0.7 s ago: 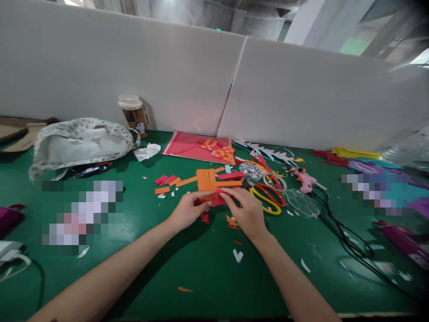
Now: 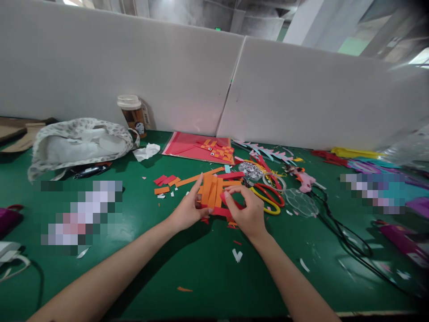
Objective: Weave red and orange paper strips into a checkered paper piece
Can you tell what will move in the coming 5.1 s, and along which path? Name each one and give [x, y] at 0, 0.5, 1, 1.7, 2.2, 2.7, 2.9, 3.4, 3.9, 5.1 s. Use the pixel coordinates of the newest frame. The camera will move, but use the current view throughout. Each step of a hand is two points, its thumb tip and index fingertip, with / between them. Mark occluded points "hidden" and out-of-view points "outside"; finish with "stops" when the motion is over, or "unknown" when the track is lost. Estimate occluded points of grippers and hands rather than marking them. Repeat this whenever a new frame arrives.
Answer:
orange and red woven paper piece: [212, 196] [213, 198] [213, 199] [214, 199] [214, 198] [214, 198] [214, 198] [215, 199] [215, 201] [216, 206]
left hand: [215, 210]/[201, 176] [216, 213]/[206, 178] [217, 213]/[208, 179] [216, 212]/[210, 197] [216, 213]/[207, 198] [216, 213]/[209, 198] [216, 213]/[211, 191] [216, 213]/[213, 191] [215, 214]/[215, 193] [211, 214]/[220, 198]
right hand: [230, 194]/[229, 196] [231, 191]/[231, 191] [232, 189]/[231, 190] [231, 189]/[231, 191] [234, 186]/[233, 190] [233, 187]/[233, 191] [233, 186]/[232, 190] [232, 187]/[230, 192] [236, 186]/[235, 192] [232, 189]/[230, 191]

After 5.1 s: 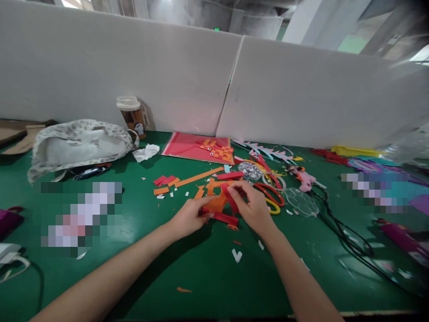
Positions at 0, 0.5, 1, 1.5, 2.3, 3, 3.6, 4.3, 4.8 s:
orange and red woven paper piece: [215, 207] [217, 210] [216, 207] [216, 207] [217, 203] [215, 199] [213, 198] stops
red paper strip: [231, 199] [223, 196] [221, 189] [221, 184] [239, 169] [233, 180] [229, 188] hidden hidden
left hand: [211, 215]/[219, 198] [213, 215]/[218, 202] [213, 214]/[216, 199] [212, 214]/[215, 197] [214, 215]/[216, 202] [216, 213]/[215, 189] stops
right hand: [232, 189]/[229, 191] [227, 201]/[217, 198] [229, 190]/[225, 195] [227, 183]/[220, 188] [235, 166]/[227, 164] [224, 187]/[225, 181] [225, 191]/[228, 189] [218, 206]/[220, 200] [217, 204]/[218, 203]

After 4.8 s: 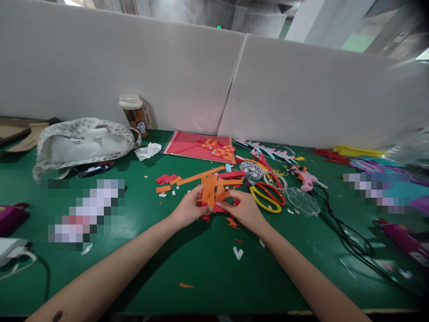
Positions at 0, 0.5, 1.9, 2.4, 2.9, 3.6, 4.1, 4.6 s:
right hand: [218, 203]/[219, 202] [224, 208]/[215, 209] [237, 185]/[233, 180] [232, 194]/[230, 190] [240, 179]/[243, 188] [232, 186]/[229, 188] stops

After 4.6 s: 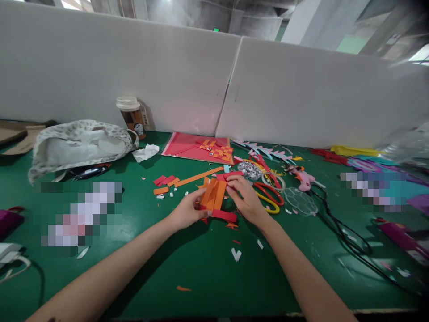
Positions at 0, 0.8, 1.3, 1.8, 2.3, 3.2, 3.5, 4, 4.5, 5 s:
red paper strip: [225, 187] [218, 191] stops
right hand: [229, 188]/[226, 190] [227, 190]/[224, 196] [227, 190]/[225, 194] [227, 192]/[223, 193] [227, 193]/[221, 194] [229, 190]/[222, 190] [228, 192]/[220, 192] stops

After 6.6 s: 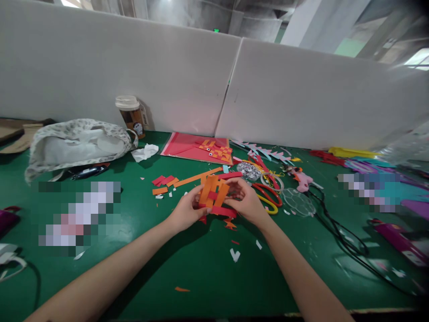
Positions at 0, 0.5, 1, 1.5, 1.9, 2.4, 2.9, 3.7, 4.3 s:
red paper strip: [214, 196] [215, 202] [217, 205] [224, 205] [225, 208] [225, 207] [224, 207] [226, 213] [222, 212]
left hand: [214, 210]/[211, 187] [213, 211]/[211, 188] [214, 211]/[212, 188] [216, 211]/[215, 190] [217, 214]/[217, 193] [215, 204]/[215, 192] [215, 202]/[213, 189] [216, 208]/[211, 187] [212, 202]/[203, 178]
right hand: [224, 199]/[226, 186] [221, 201]/[221, 191] [223, 202]/[220, 191] [226, 192]/[232, 182] [226, 194]/[230, 181] [224, 192]/[229, 181] [221, 196]/[226, 180] [217, 198]/[216, 187] [216, 198]/[220, 186]

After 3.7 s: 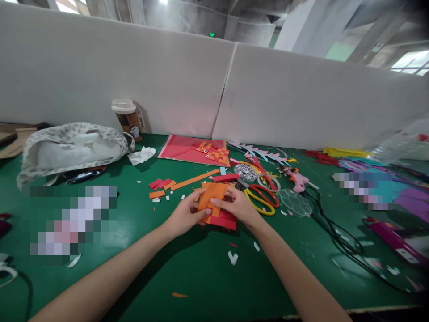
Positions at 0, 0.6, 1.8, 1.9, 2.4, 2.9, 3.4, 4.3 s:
orange and red woven paper piece: [214, 203] [211, 203] [211, 204] [211, 205] [211, 205] [209, 205] [208, 206] [204, 203]
red paper strip: [223, 215] [219, 214] [217, 213] [217, 214] [217, 213] [218, 213] [217, 214] [212, 211]
left hand: [213, 210]/[208, 189] [209, 205]/[200, 181] unknown
right hand: [213, 201]/[213, 189] [212, 200]/[216, 188] [211, 201]/[216, 187] [211, 201]/[215, 187] [211, 201]/[215, 186] [213, 198]/[218, 187] [211, 201]/[215, 190] [214, 210]/[211, 192]

